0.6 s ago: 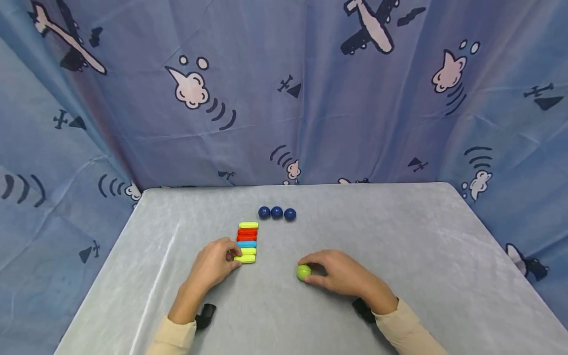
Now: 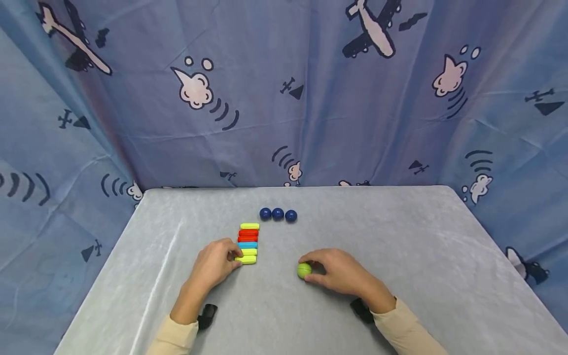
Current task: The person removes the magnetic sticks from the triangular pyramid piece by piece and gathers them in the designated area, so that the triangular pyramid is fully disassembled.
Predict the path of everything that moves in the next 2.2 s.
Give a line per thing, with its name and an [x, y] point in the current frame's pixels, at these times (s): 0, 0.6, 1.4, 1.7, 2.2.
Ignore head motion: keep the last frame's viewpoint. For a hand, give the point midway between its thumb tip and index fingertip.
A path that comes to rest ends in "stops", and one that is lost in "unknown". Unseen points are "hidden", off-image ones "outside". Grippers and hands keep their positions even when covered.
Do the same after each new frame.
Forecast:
green magnetic ball: [304, 270] [307, 243] [307, 217] stops
right hand: [311, 270] [315, 243] [315, 217] stops

